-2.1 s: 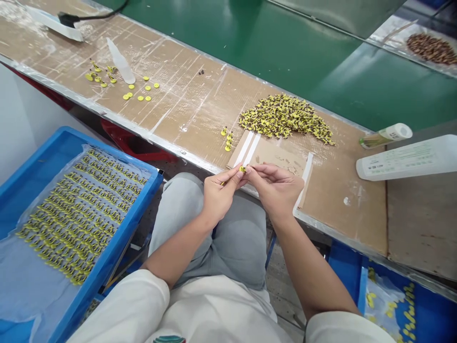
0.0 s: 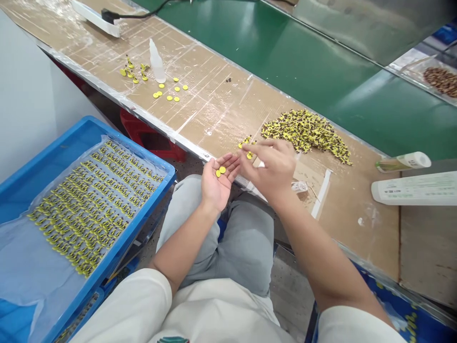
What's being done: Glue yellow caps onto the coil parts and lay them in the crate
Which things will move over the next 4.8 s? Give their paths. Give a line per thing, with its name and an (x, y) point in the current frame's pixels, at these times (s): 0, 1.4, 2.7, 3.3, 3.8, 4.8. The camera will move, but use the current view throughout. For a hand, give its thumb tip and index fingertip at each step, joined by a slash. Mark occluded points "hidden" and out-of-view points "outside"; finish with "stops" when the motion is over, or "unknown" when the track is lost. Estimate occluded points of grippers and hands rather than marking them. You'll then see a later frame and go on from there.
round yellow cap: (223, 170) (271, 180) (267, 174) (266, 172) (272, 177) (272, 177)
round yellow cap: (218, 173) hidden (252, 177) (251, 177) (256, 181) (256, 181)
small yellow and black coil part: hidden hidden hidden (342, 154) (323, 169) (311, 185)
left hand: (215, 157)/(231, 156) (275, 183)/(277, 177) (269, 176)/(268, 168) (267, 175)/(267, 166) (273, 180)/(272, 171) (274, 180)/(272, 172)
right hand: (242, 157)/(240, 150) (278, 187)/(273, 171) (331, 159)/(336, 154) (345, 151)/(349, 145) (326, 167)/(331, 163) (315, 189)/(317, 183)

